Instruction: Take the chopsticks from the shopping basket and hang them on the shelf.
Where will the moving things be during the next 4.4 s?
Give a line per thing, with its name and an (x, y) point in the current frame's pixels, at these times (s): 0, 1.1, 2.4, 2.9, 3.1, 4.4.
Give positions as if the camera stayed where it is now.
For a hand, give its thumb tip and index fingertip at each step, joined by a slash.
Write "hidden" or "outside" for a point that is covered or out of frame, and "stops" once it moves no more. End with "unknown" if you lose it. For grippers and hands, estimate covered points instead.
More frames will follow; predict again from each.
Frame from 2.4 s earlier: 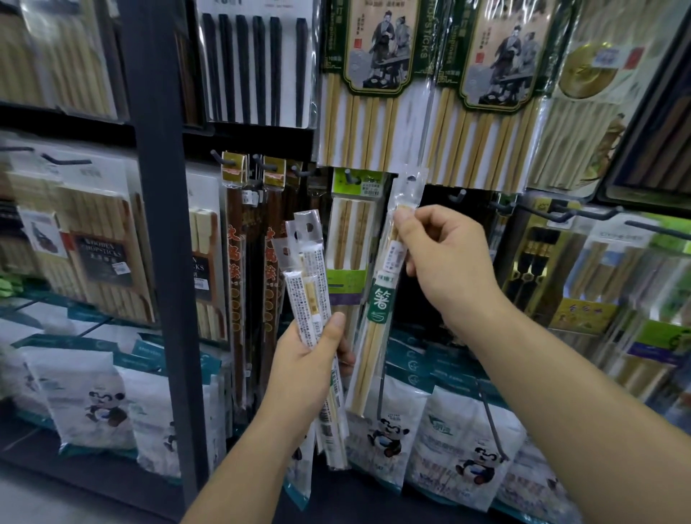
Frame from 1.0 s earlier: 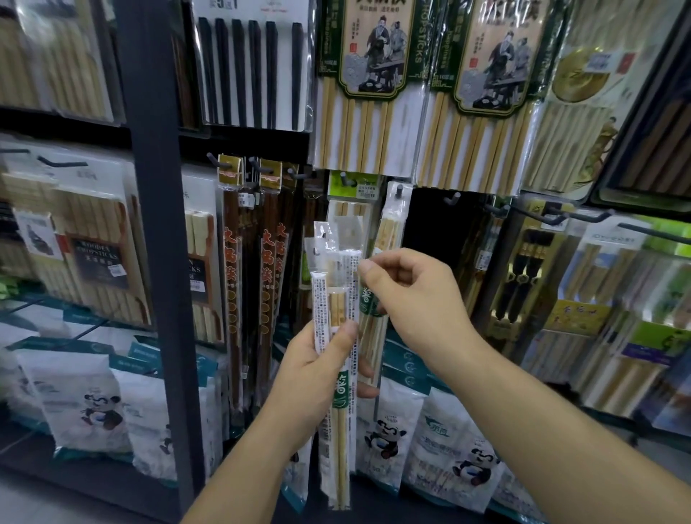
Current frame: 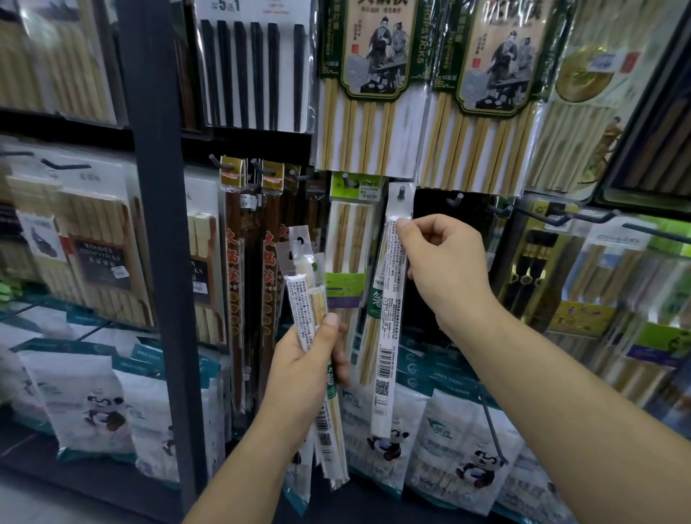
bunch of wrapped bamboo chopsticks: (316, 357) (333, 358) (327, 369) (336, 323) (321, 330) (333, 334)
chopstick pack with white barcode label: (390, 311) (388, 255) hidden hidden hidden hidden
bamboo chopstick pack with green label: (327, 367) (353, 375) (382, 290) (384, 297) hidden hidden
chopstick pack with white barcode label: hidden (333, 370) (326, 374) (355, 340) (374, 312) (383, 295)
left hand: (332, 315)/(342, 331) (360, 323)/(374, 325) (332, 319)/(345, 331) (342, 312)/(362, 315) (329, 313)/(346, 324) (335, 313)/(355, 311)
right hand: (402, 216)/(399, 238) (347, 304)/(355, 290) (400, 235)/(405, 252) (371, 251)/(373, 270) (400, 213)/(395, 237) (409, 231)/(412, 265)

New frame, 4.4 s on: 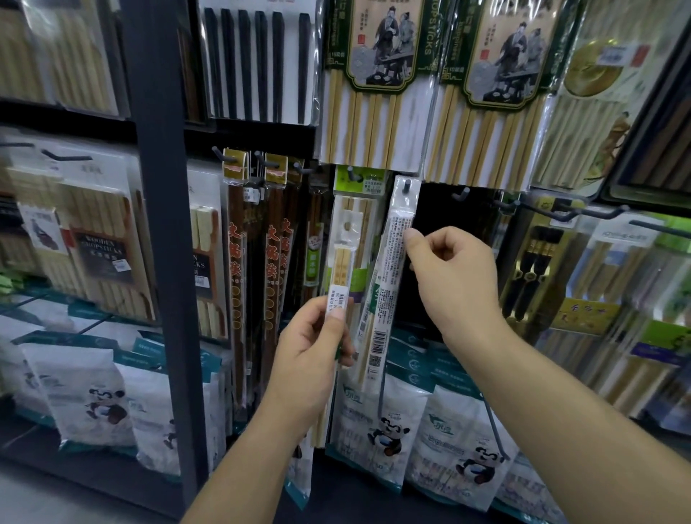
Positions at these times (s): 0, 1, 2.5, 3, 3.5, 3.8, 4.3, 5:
bunch of wrapped bamboo chopsticks: (335, 330) (391, 302) (384, 281) (387, 271) (379, 271) (379, 271) hidden hidden
left hand: (338, 308)/(358, 306) (385, 321)/(386, 304) (399, 230)/(405, 226) (402, 217)/(407, 225) (384, 375)/(378, 368) outside outside outside
right hand: (413, 226)/(417, 260) (419, 179)/(417, 221) unknown

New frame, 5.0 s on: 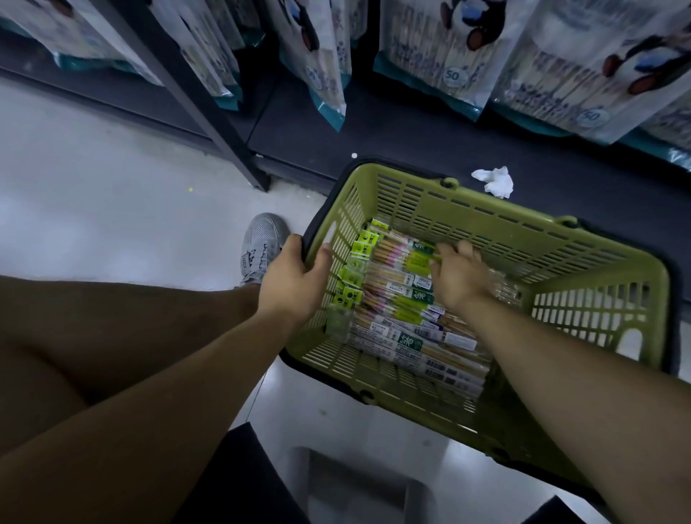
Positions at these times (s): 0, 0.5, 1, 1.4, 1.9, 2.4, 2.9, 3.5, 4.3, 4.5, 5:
bunch of wrapped chopstick packs: (410, 348) (410, 348) (410, 348) (392, 344) (392, 342) (395, 337) (408, 286) (298, 238) (301, 251) stops
chopstick pack with white barcode label: hidden hidden hidden hidden hidden hidden hidden hidden (414, 293) (411, 292) (434, 285)
left hand: (325, 241)/(313, 260) (326, 241)/(313, 260) (327, 241)/(317, 255) (327, 241)/(316, 255) (327, 243)/(318, 255) (325, 246)/(317, 254) (323, 243)/(299, 220) (311, 204)/(314, 211) (326, 222)/(323, 230) stops
right hand: (434, 259)/(441, 246) (450, 273)/(452, 266) (427, 330)/(422, 310) (387, 358)/(407, 327) (399, 364)/(402, 321) (406, 349)/(412, 327) (410, 292)/(418, 289) (378, 269)/(384, 291) (423, 300)/(420, 287) (415, 309)/(419, 292) (432, 294)/(442, 291)

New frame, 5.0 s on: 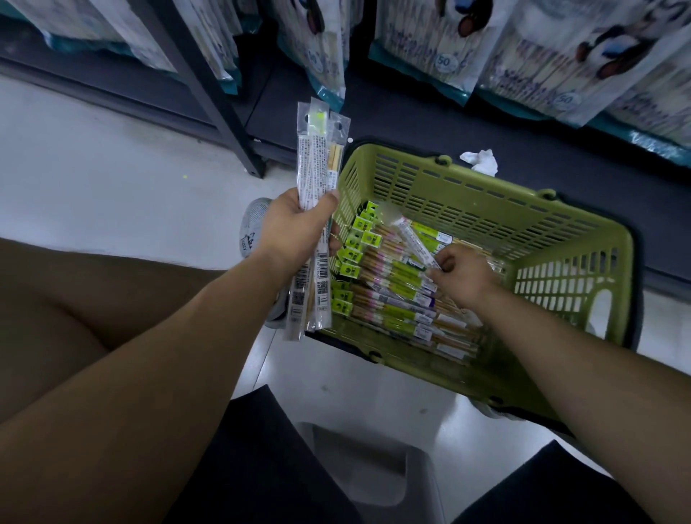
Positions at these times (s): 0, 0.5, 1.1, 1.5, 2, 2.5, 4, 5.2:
bunch of wrapped chopstick packs: (314, 219) (356, 212) (308, 221) (313, 216) (313, 217) (313, 219) hidden hidden
chopstick pack with white barcode label: (428, 259) (381, 212) (325, 232) (329, 228) (330, 229) (329, 229) hidden hidden
bamboo chopstick pack with green label: hidden hidden (420, 264) (416, 272) (416, 279) (415, 245) hidden hidden
left hand: (334, 192)/(331, 201) (377, 176)/(365, 183) (337, 199)/(324, 197) (342, 199)/(330, 195) (342, 198)/(330, 193) (342, 203)/(335, 200) unknown
right hand: (427, 268)/(435, 265) (367, 216)/(383, 212) (413, 273)/(420, 253) (412, 280)/(417, 273) (407, 287)/(416, 274) (407, 252)/(422, 253) unknown

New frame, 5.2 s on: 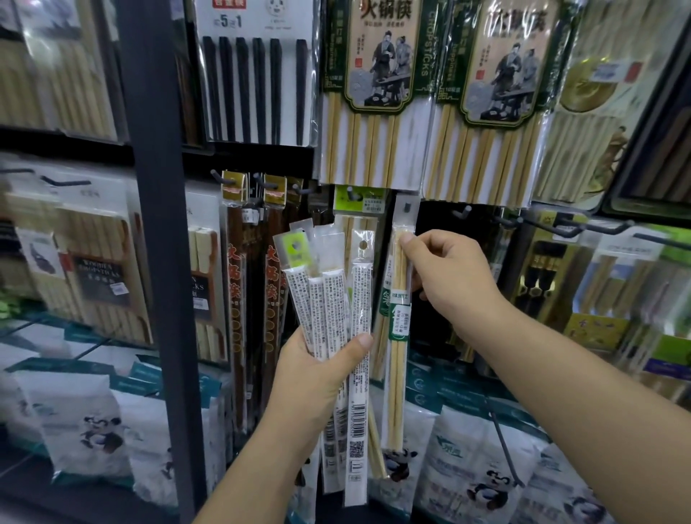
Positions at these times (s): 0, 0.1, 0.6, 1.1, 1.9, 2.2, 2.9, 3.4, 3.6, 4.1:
bunch of wrapped chopstick packs: (329, 357) (331, 361) (340, 360) (333, 364) (335, 366) (329, 368) (337, 370) (330, 367) (331, 370) (333, 375)
chopstick pack with white barcode label: (360, 367) (360, 371) (372, 369) (389, 321) (393, 327) (390, 318) (393, 293) hidden hidden hidden
bamboo chopstick pack with green label: (399, 319) (396, 314) (392, 306) hidden hidden hidden hidden hidden hidden hidden
bamboo chopstick pack with green label: hidden hidden hidden (358, 375) (358, 377) (348, 379) (364, 375) (389, 332) (394, 323) (391, 311)
left hand: (369, 339)/(355, 313) (373, 339)/(358, 316) (384, 343)/(374, 316) (364, 335)/(361, 316) (362, 341)/(363, 337) (359, 343)/(355, 330) (377, 353)/(370, 330) (368, 349)/(360, 340) (369, 351)/(360, 346) (346, 331)/(352, 354)
right hand: (403, 230)/(402, 260) (402, 228)/(401, 257) (377, 260)/(374, 277) (410, 212)/(404, 230) (416, 216)/(415, 249) (416, 215)/(407, 238) (367, 275)/(360, 286) (401, 229)/(388, 253) (412, 210)/(395, 240) (410, 218)/(400, 252)

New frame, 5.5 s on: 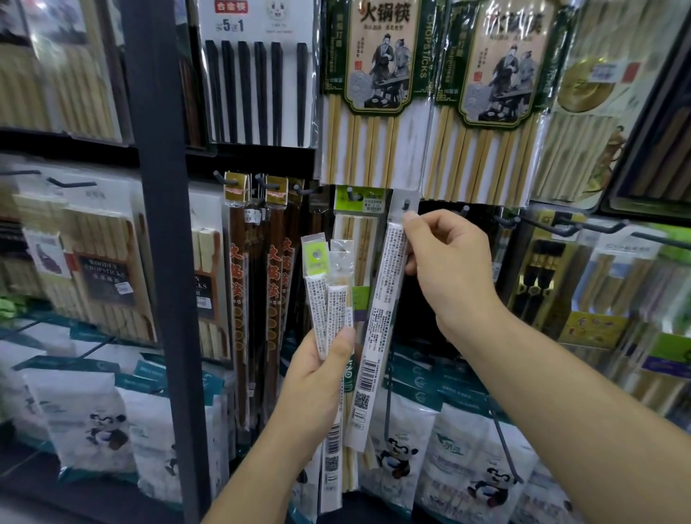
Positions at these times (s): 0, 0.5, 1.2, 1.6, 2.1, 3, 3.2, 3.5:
chopstick pack with white barcode label: (380, 322) (383, 320) (384, 293) (391, 286) (391, 286) hidden hidden hidden
chopstick pack with white barcode label: (335, 378) (333, 378) (335, 380) (342, 383) (346, 389) (388, 317) (387, 320) (387, 323)
left hand: (349, 327)/(357, 312) (346, 332)/(360, 336) (356, 337)/(361, 342) (372, 334)/(374, 322) (352, 321)/(360, 307) (336, 323)/(344, 321) (342, 325)/(351, 335) (338, 326)/(349, 330)
right hand: (410, 212)/(403, 240) (414, 210)/(408, 239) (408, 235)/(415, 266) (364, 272)/(366, 297) (357, 282)/(356, 289) (421, 199)/(393, 232) stops

